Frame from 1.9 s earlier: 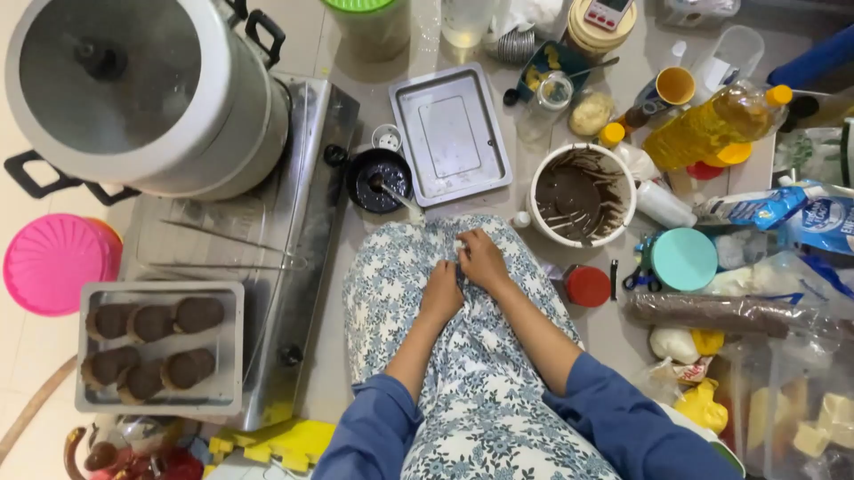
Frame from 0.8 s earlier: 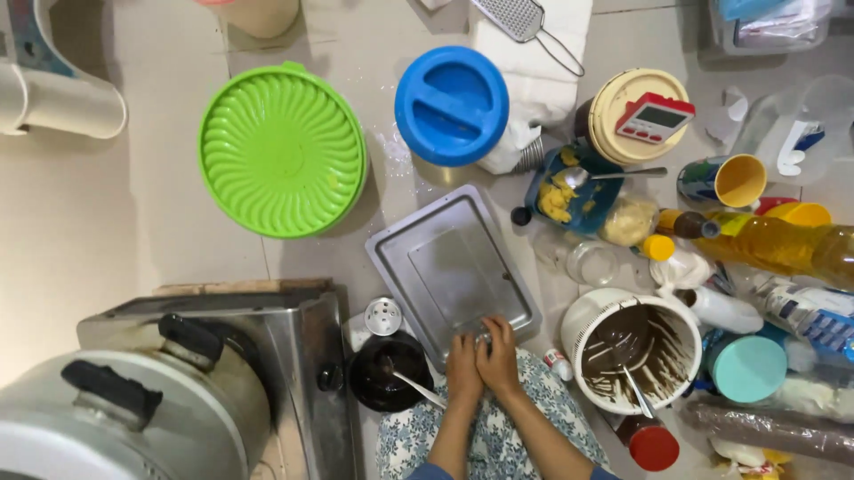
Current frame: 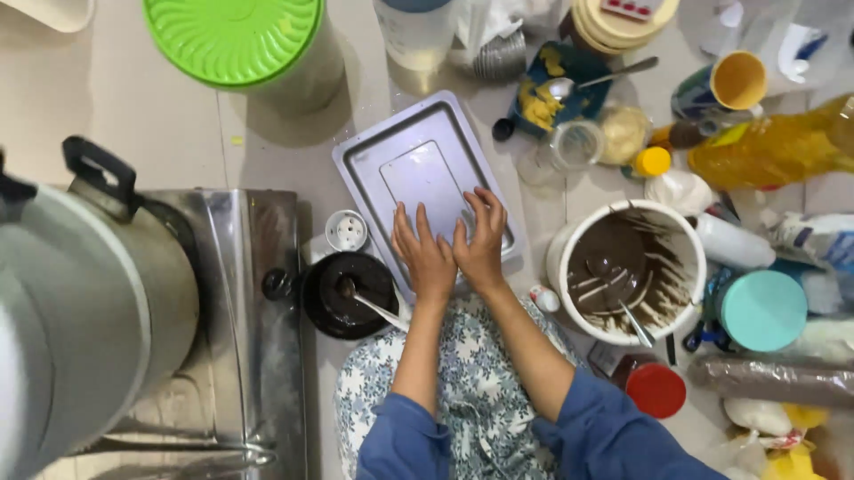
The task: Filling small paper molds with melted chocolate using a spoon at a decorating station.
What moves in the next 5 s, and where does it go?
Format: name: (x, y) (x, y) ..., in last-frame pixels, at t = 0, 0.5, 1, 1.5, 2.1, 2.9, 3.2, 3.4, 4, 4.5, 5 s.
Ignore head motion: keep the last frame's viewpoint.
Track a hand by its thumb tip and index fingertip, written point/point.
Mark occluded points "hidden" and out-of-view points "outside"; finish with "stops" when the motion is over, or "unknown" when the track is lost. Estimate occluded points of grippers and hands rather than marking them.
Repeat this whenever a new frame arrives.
plastic sleeve of brown paper molds: (781, 381) (781, 381) (781, 381) (781, 381) (781, 381) (806, 381) (804, 379) (815, 388) outside outside outside
left hand: (437, 239)/(420, 205) (481, 387)/(467, 368) (477, 398)/(470, 375) (475, 397)/(466, 368) (644, 444)/(667, 416) (713, 476)/(747, 449) outside/(745, 455) outside/(745, 456) outside outside outside/(509, 473)
right hand: (461, 222)/(465, 195) (498, 371)/(503, 352) (477, 365)/(474, 348) (473, 359)/(470, 347) (677, 433)/(682, 427) (711, 381)/(749, 401) (713, 371)/(741, 391) (727, 377)/(752, 394) outside/(789, 450) outside outside

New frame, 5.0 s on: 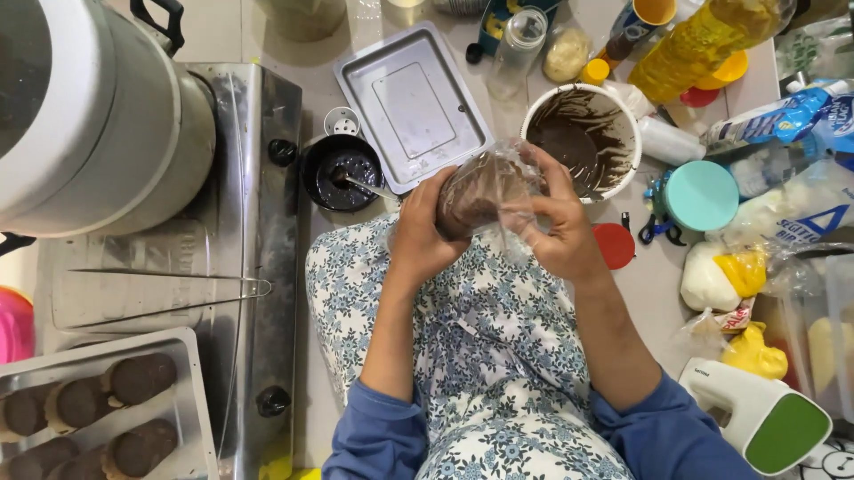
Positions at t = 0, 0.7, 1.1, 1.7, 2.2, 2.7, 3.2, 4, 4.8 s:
plastic sleeve of brown paper molds: (474, 197) (455, 269) (441, 277) (378, 206) (312, 187) (414, 167) (601, 273) (563, 263) (563, 263)
small stack of brown paper molds: hidden hidden (481, 186) (461, 204) (454, 182) (506, 175) (652, 179) (564, 198) (534, 199)
left hand: (467, 240)/(458, 170) (502, 231)/(486, 204) (486, 222)/(471, 204) (358, 179)/(339, 169) (253, 199)/(244, 200) (386, 160)/(372, 147) (620, 243)/(586, 230) (562, 228)/(556, 173) (544, 227)/(525, 181)
right hand: (503, 220)/(501, 208) (487, 210)/(490, 200) (499, 172)/(498, 170) (484, 200)/(485, 194) (473, 191)/(468, 188) (525, 186)/(520, 185) (679, 190)/(675, 190) (564, 210)/(565, 206) (551, 209)/(547, 209)

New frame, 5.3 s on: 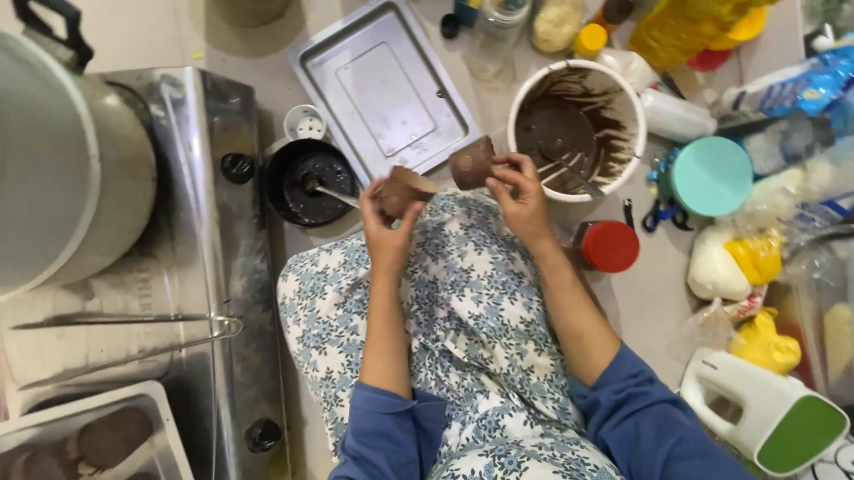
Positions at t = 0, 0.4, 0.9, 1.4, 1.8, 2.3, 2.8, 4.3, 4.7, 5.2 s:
rectangular metal tray: (384, 93) (384, 93) (384, 93) (377, 69) stops
small stack of brown paper molds: (472, 164) (397, 145) (391, 198) (397, 169) stops
brown paper mold: (403, 192) (345, 206) (304, 219) (303, 222) (353, 207) (400, 201) (509, 174) (495, 171) (499, 178) (488, 171)
metal spoon: (583, 181) (583, 181) (583, 181) (583, 181) (583, 181) (583, 181) (594, 182) (567, 167) (550, 166) (582, 161)
left hand: (425, 205)/(380, 180) (379, 215)/(336, 198) (335, 220)/(290, 224) (333, 222)/(286, 224) (386, 223)/(335, 203) (429, 214)/(376, 187) (544, 188)/(497, 167) (528, 182)/(490, 169) (530, 195)/(493, 172) (513, 190)/(474, 155)
right hand: (486, 180)/(489, 175) (402, 165)/(397, 161) (401, 211)/(399, 209) (405, 185)/(404, 179) (403, 188)/(399, 145) (470, 156)/(476, 140) (597, 187)/(608, 184) (594, 170)/(586, 166) (584, 177)/(577, 173) (659, 204)/(647, 195)

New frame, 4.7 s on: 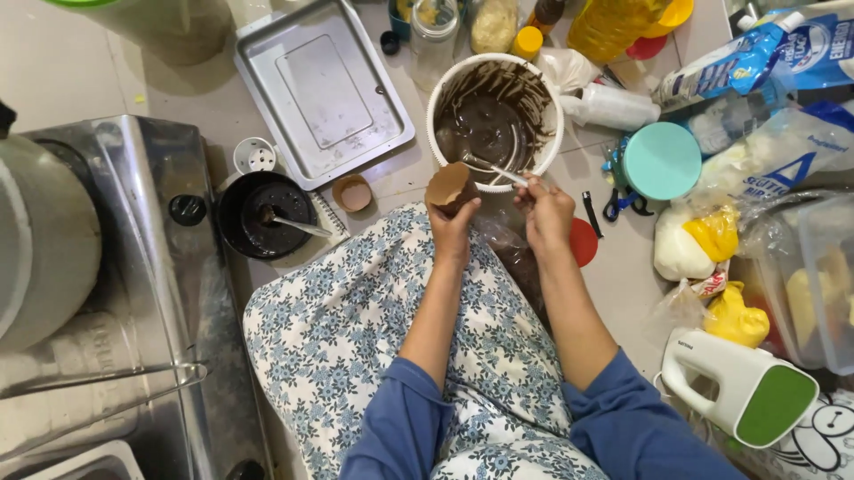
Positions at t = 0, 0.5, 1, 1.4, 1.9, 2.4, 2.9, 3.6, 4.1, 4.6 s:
brown paper mold: (451, 189) (437, 185) (402, 197) (399, 200) (411, 202) (416, 182) (437, 168) (423, 167) stops
metal spoon: (502, 171) (518, 168) (451, 212) (440, 216) (443, 225) (454, 201) (506, 170) (544, 131) (486, 160) (513, 155)
left hand: (483, 202)/(446, 184) (464, 200)/(421, 170) (433, 209)/(380, 180) (431, 212)/(381, 183) (436, 210)/(390, 179) (444, 205)/(396, 170) (467, 184)/(420, 155) (452, 177)/(403, 160) (448, 177)/(400, 161) (444, 180)/(394, 162)
right hand: (533, 179)/(527, 175) (592, 203)/(581, 195) (504, 253)/(499, 248) (491, 260)/(485, 252) (480, 250)/(465, 255) (497, 232)/(482, 231) (572, 181)/(567, 171) (562, 142)/(555, 134) (497, 151)/(491, 148) (558, 166)/(548, 162)

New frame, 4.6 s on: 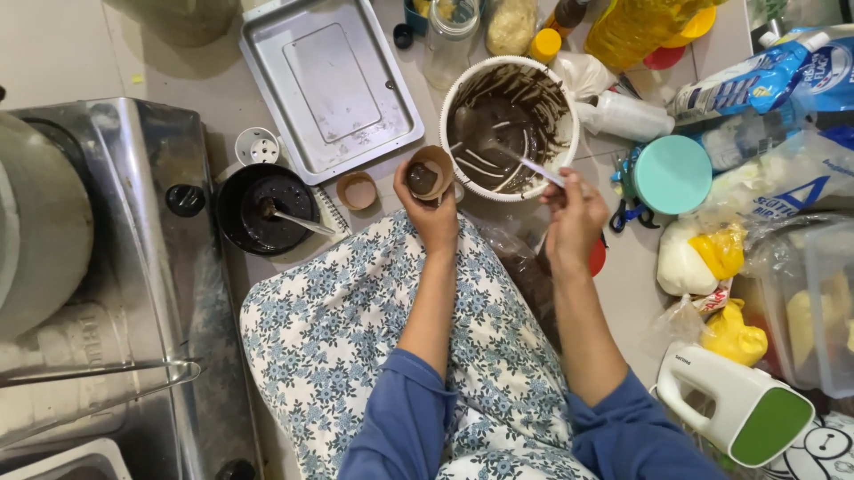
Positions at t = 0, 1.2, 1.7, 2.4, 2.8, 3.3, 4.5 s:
brown paper mold: (428, 173) (444, 177) (444, 176) (440, 176) (444, 174) (450, 179) (444, 172)
metal spoon: (526, 161) (477, 211) (476, 207) (477, 201) (480, 201) (480, 208) (534, 169)
left hand: (454, 183)/(404, 163) (466, 191)/(421, 162) (466, 194)/(421, 161) (465, 188)/(417, 164) (467, 192)/(417, 168) (471, 189)/(424, 166) (471, 190)/(424, 169)
right hand: (572, 176)/(563, 171) (497, 248)/(489, 240) (490, 245)/(484, 236) (497, 250)/(490, 239) (505, 248)/(497, 241) (495, 246)/(488, 240) (603, 197)/(597, 183)

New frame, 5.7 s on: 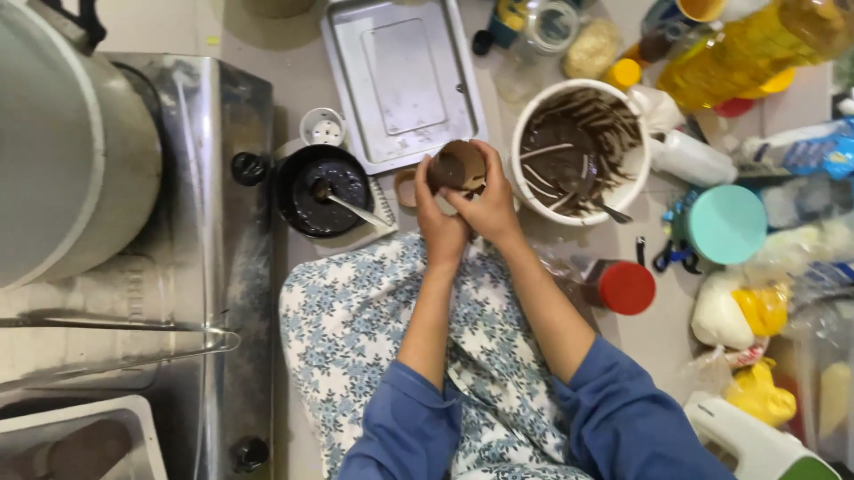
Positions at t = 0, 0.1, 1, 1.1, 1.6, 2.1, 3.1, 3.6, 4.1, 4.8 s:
small stack of brown paper molds: (407, 188) (407, 188) (436, 173) (439, 183) (464, 204) (444, 205) (472, 154) (423, 184) stops
brown paper mold: (458, 168) (445, 149) (399, 124) stops
brown paper mold: hidden hidden hidden hidden hidden hidden (427, 210) (431, 215) (541, 214) (503, 190)
metal spoon: (606, 208) (606, 208) (606, 208) (606, 208) (606, 208) (606, 208) (606, 208) (606, 208) (606, 208) (624, 174)
left hand: (469, 198)/(426, 158) (455, 204)/(400, 160) (451, 202)/(401, 175) (459, 200)/(400, 170) (471, 227)/(449, 186) (446, 231)/(429, 193) (452, 227)/(410, 194) (459, 228)/(409, 193) (524, 211)/(520, 193) (481, 194)/(484, 181)
right hand: (445, 190)/(477, 137) (430, 168)/(461, 124) (452, 160)/(450, 153) (455, 167)/(451, 159) (485, 188)/(488, 179) (458, 218)/(457, 209) (490, 186)/(485, 183) (460, 207)/(458, 189) (570, 216)/(572, 205) (627, 180)/(629, 174)

